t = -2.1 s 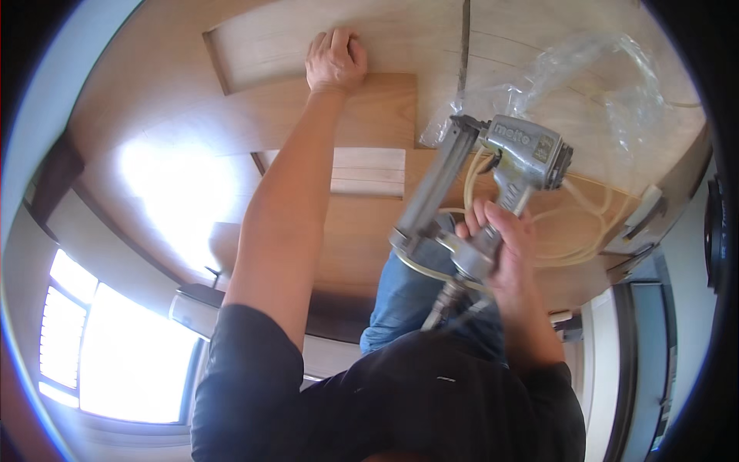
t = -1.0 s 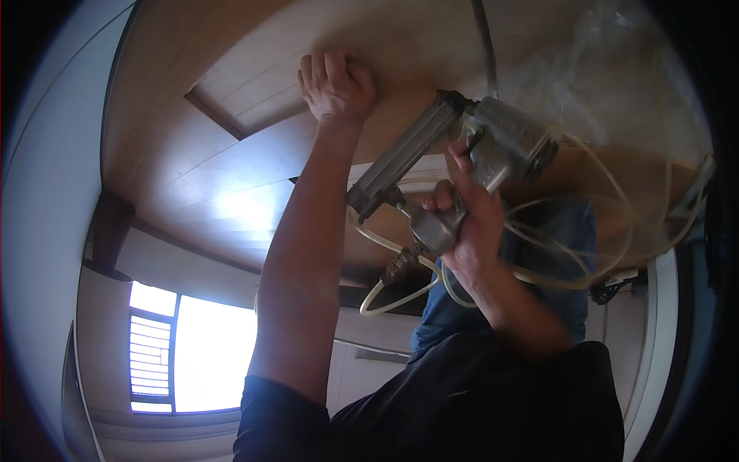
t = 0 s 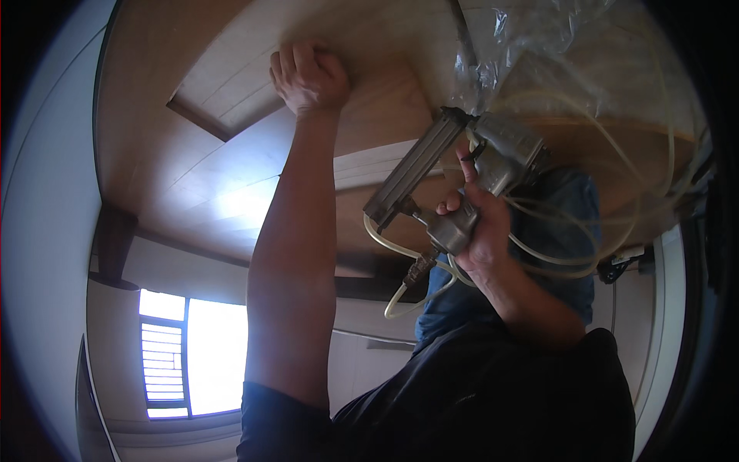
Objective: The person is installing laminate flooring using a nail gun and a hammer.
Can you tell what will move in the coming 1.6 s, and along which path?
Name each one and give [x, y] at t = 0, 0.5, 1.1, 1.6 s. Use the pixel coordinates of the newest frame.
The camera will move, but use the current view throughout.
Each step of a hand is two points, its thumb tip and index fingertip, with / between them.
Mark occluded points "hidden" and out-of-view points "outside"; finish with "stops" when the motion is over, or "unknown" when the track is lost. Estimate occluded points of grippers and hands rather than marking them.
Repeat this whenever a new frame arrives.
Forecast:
silver pneumatic nail gun: [473, 171] [470, 173] [559, 189] [590, 229]
left hand: [316, 53]/[321, 47] [326, 49]/[331, 44] [318, 43]/[319, 42] [351, 77]/[345, 68]
right hand: [472, 190]/[467, 153] [469, 185]/[464, 154] [551, 237]/[549, 210] [572, 243]/[580, 227]

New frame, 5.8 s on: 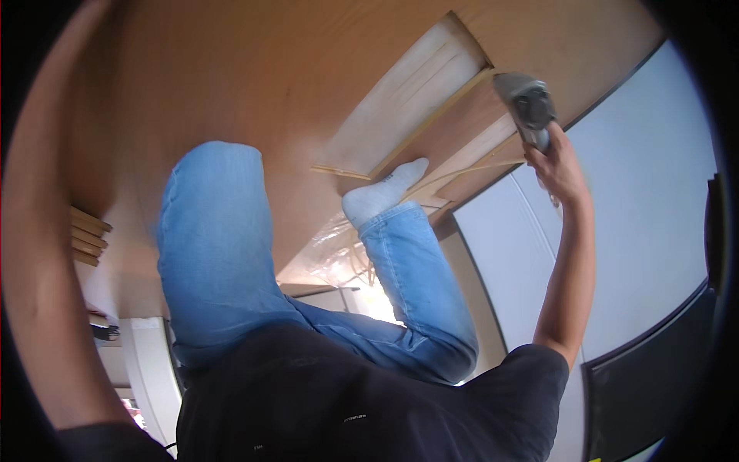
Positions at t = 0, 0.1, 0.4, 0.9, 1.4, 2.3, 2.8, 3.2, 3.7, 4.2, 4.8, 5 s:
silver pneumatic nail gun: [529, 110] [571, 149] [494, 185] [424, 135] [426, 119] [398, 150] [378, 187] [371, 177] [355, 204] [353, 198] [456, 300] [402, 329]
right hand: [528, 144]/[532, 134] [547, 175]/[549, 163] [508, 211]/[485, 166] [440, 160]/[414, 115] [441, 132]/[413, 101] [401, 162]/[391, 147] [385, 199]/[370, 177] [373, 189]/[361, 175] [359, 216]/[352, 202] [356, 205]/[346, 192] [435, 300]/[448, 292] [397, 351]/[416, 335]

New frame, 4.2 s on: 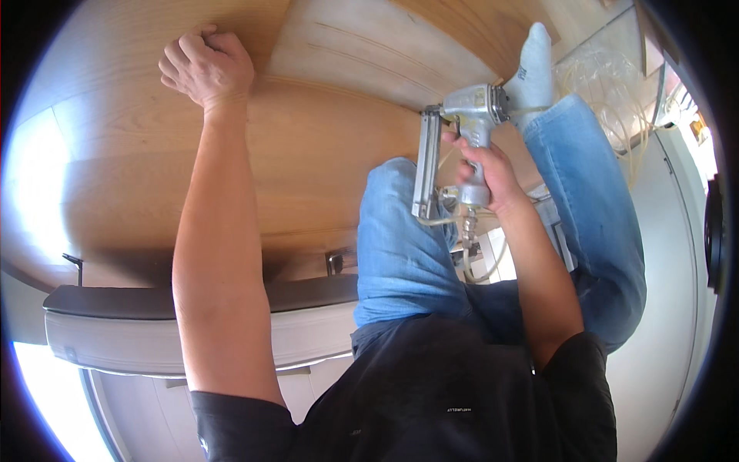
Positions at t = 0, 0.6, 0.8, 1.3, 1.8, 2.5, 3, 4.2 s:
silver pneumatic nail gun: [464, 139] [688, 229] [663, 252] [504, 254] [497, 211] [540, 170] [553, 170] hidden
coiled yellow air hose: [606, 110] [606, 110] [606, 110] [606, 110] [606, 110] [606, 110] [580, 146] hidden
left hand: [213, 36]/[211, 31] [204, 21]/[202, 17] [196, 15]/[190, 13] [285, 141]/[288, 133] [407, 270]/[373, 236] [572, 175]/[571, 153] [594, 130]/[591, 122] [547, 160]/[550, 158]
right hand: [466, 148]/[455, 137] [651, 253]/[669, 243] [654, 299]/[674, 281] [498, 266]/[501, 263] [491, 228]/[502, 221] [542, 197]/[554, 186] [558, 192]/[563, 179] [558, 166]/[567, 168]

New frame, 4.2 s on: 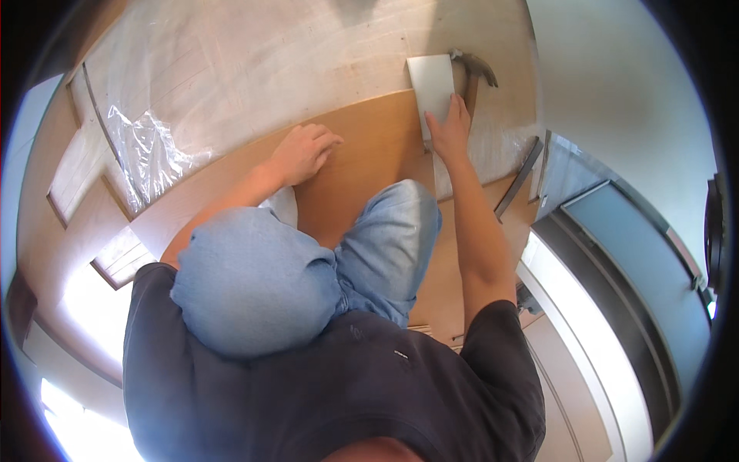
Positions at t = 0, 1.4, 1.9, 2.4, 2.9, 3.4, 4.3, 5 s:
claw hammer: [472, 87] [511, 129] [496, 118] [496, 126] [485, 203] [459, 278] [498, 127] [507, 114]
right hand: [429, 112]/[456, 95] [495, 112]/[494, 107] [488, 111]/[487, 102] [483, 115]/[482, 118] [475, 194]/[476, 196] [454, 270]/[458, 267] [493, 115]/[492, 112] [505, 109]/[505, 108]

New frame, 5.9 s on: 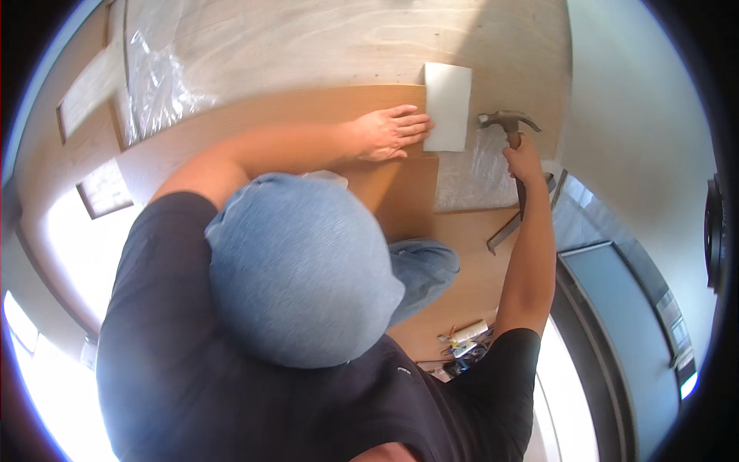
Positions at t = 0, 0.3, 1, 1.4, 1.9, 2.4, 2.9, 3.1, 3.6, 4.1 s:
claw hammer: [516, 150] [500, 147] [491, 143] [499, 146] [509, 146] [513, 154] [506, 145] [528, 154] [488, 149] [507, 145]
left hand: [406, 158]/[425, 136] [404, 154]/[425, 132] [405, 154]/[425, 132] [421, 141]/[443, 123] [413, 140]/[436, 123] [410, 140]/[431, 123] unknown
right hand: [506, 145]/[508, 144] [503, 146]/[504, 145] [492, 139]/[492, 141] [497, 143]/[501, 139] [500, 142]/[503, 136] [511, 138]/[515, 137] [509, 136]/[513, 135] [522, 139]/[522, 139] [486, 142]/[489, 139] [502, 142]/[503, 138]

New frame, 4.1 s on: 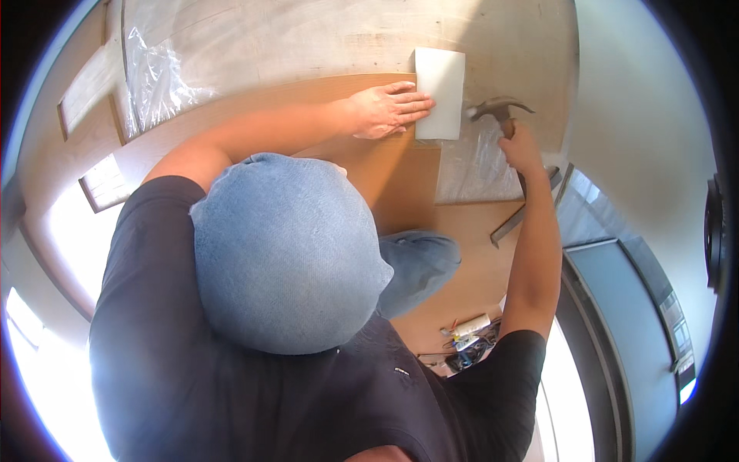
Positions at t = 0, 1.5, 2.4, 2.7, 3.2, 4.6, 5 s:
claw hammer: [510, 136] [512, 131] [519, 134] [501, 135] [529, 143] [489, 128] [512, 124]
white tapping block: [439, 94] hidden [430, 93] [431, 93] [431, 92] [428, 90] [430, 81]
right hand: [505, 133]/[506, 129] [510, 126]/[512, 118] [508, 125]/[510, 122] [495, 134]/[495, 131] [505, 131]/[508, 129] [480, 124]/[483, 123] [501, 127]/[503, 124]

